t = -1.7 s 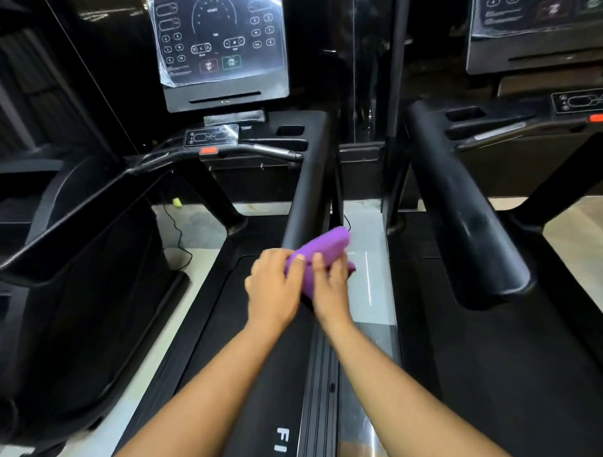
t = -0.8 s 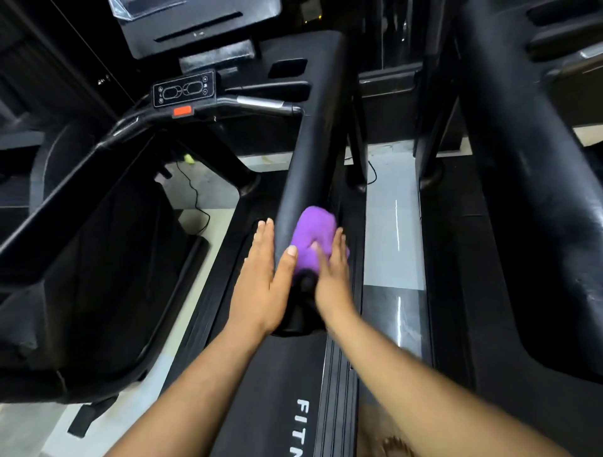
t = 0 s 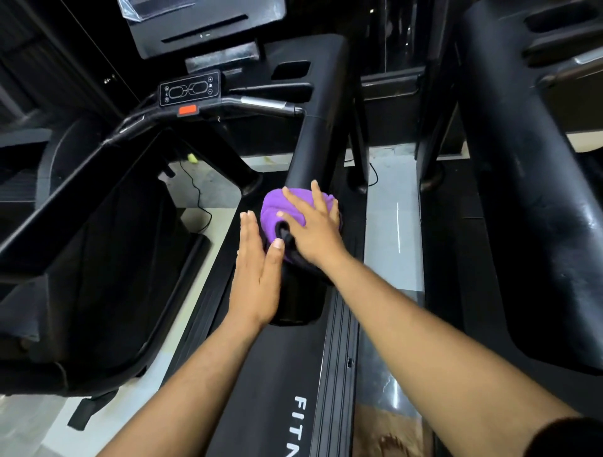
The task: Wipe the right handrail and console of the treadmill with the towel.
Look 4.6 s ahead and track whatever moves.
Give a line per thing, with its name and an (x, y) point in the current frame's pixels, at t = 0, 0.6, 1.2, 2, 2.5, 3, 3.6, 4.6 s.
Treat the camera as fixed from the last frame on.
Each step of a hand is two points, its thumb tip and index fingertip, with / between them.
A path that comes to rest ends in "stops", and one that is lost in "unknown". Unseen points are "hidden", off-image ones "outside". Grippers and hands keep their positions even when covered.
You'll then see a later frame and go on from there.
purple towel with black trim: (295, 213) (313, 255) (297, 237) (324, 239) (312, 217) (309, 189) (327, 202) (319, 122)
left hand: (276, 242)/(249, 214) (274, 249)/(253, 219) (276, 243)/(249, 217) (284, 247)/(260, 217) (304, 251)/(268, 219) (318, 209)/(274, 182) (321, 212)/(279, 185) (331, 141)/(293, 125)
right hand: (278, 213)/(283, 189) (292, 268)/(326, 236) (278, 256)/(285, 220) (320, 247)/(339, 232) (295, 225)/(323, 196) (289, 206)/(293, 176) (325, 201)/(337, 193) (309, 124)/(315, 107)

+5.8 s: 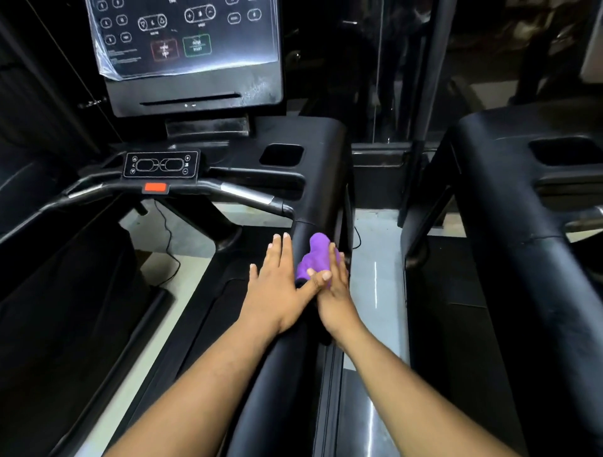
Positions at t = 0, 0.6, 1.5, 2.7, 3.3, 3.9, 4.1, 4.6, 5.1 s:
purple towel with black trim: (318, 256) (309, 207) (322, 185) (336, 179) (317, 175) (312, 228) (308, 258) (322, 254) (316, 298)
left hand: (327, 275)/(284, 235) (332, 257)/(289, 217) (343, 211)/(303, 178) (343, 204)/(305, 174) (336, 213)/(294, 184) (329, 315)/(276, 256) (332, 314)/(281, 253) (333, 310)/(284, 252) (321, 379)/(269, 296)
right hand: (308, 270)/(329, 244) (301, 210)/(304, 197) (311, 195)/(316, 170) (329, 185)/(343, 176) (307, 183)/(309, 162) (299, 237)/(315, 210) (296, 273)/(306, 237) (318, 259)/(334, 236) (300, 306)/(320, 275)

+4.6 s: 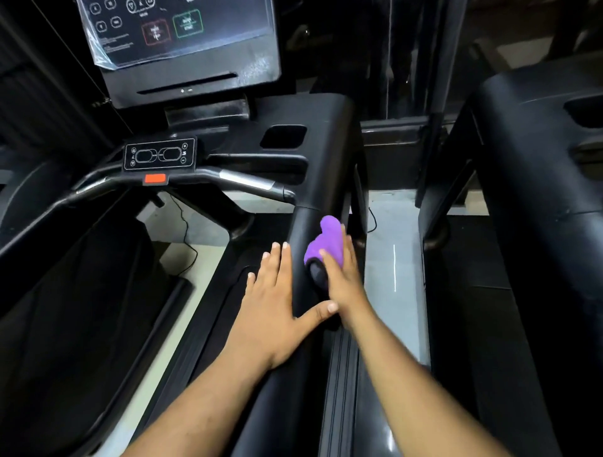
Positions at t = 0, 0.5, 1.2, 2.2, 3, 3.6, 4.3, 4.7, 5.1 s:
purple towel with black trim: (326, 243) (320, 291) outside outside outside outside outside outside outside
left hand: (335, 305)/(284, 243) (319, 382)/(267, 291) outside outside outside (593, 434)/outside (555, 402)/outside (579, 398)/outside (580, 398)/outside
right hand: (321, 249)/(340, 224) (301, 300)/(325, 266) outside/(264, 434) outside outside outside outside outside outside

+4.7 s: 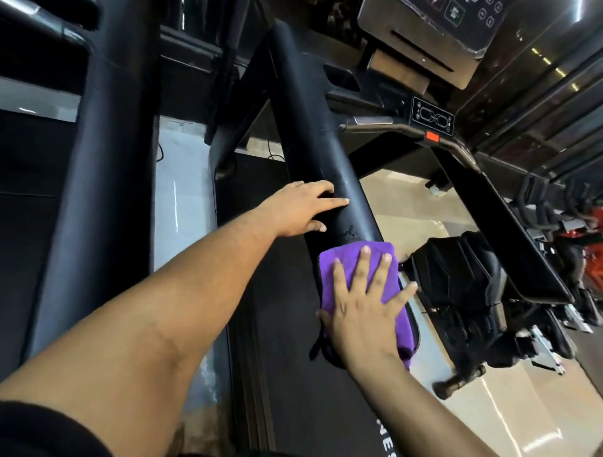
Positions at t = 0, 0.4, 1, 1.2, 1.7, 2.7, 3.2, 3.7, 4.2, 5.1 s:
purple towel with black trim: (364, 298) (375, 309) (376, 301) (342, 264) (359, 250) (350, 222) (322, 213) (333, 184) (345, 200) (327, 156)
left hand: (322, 227)/(343, 195) (322, 228)/(343, 197) (317, 208)/(338, 187) (313, 204)/(336, 188) (312, 212)/(333, 189) (311, 174)/(327, 159) (302, 150)/(318, 138) (295, 154)/(314, 140) (303, 139)/(312, 125) (305, 87)/(313, 81)
right hand: (320, 304)/(342, 255) (339, 322)/(340, 272) (335, 311)/(345, 258) (306, 278)/(308, 238) (335, 241)/(347, 201) (322, 217)/(329, 181) (297, 222)/(293, 193) (311, 183)/(318, 147) (322, 190)/(332, 155) (304, 165)/(308, 142)

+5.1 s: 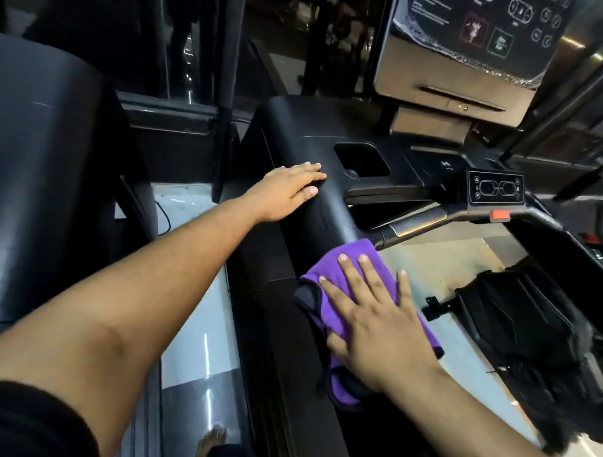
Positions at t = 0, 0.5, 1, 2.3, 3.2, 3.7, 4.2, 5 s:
purple towel with black trim: (363, 311) (340, 255) (328, 200) (361, 186) (338, 195) (424, 223) (399, 222) (404, 223)
left hand: (312, 188)/(321, 174) (295, 163)/(303, 152) (292, 140)/(301, 128) (322, 156)/(321, 133) (304, 160)/(305, 148) (365, 202)/(362, 175) (369, 198)/(365, 171) (370, 203)/(362, 174)
right hand: (330, 336)/(329, 282) (307, 277)/(309, 227) (303, 207)/(309, 169) (342, 156)/(351, 181) (305, 216)/(302, 184) (386, 210)/(394, 208) (376, 220)/(381, 220) (403, 208)/(404, 215)

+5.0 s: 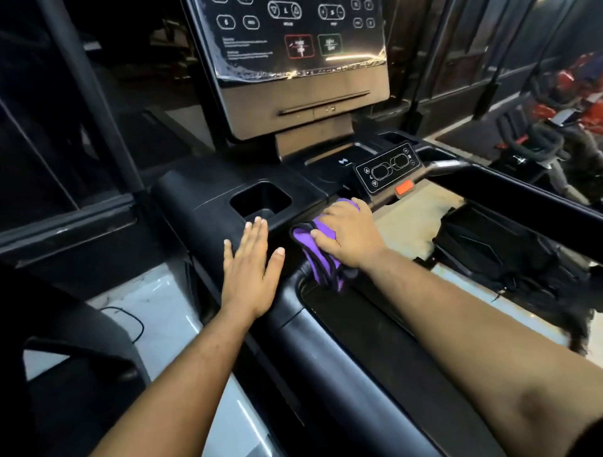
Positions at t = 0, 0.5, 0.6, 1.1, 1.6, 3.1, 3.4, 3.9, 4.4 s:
purple towel with black trim: (325, 243) (318, 250) (328, 235) (294, 280) (310, 336) (327, 358) (371, 426) outside outside
left hand: (277, 249)/(263, 220) (276, 247)/(261, 216) (278, 247)/(261, 216) (252, 241)/(242, 213) (259, 274)/(247, 251) (246, 326)/(241, 303) (280, 357)/(269, 327) outside outside
right hand: (314, 233)/(323, 233) (308, 252)/(309, 238) (316, 228)/(321, 223) (291, 299)/(284, 276) (312, 382)/(279, 349) (278, 433)/(266, 390) outside outside outside

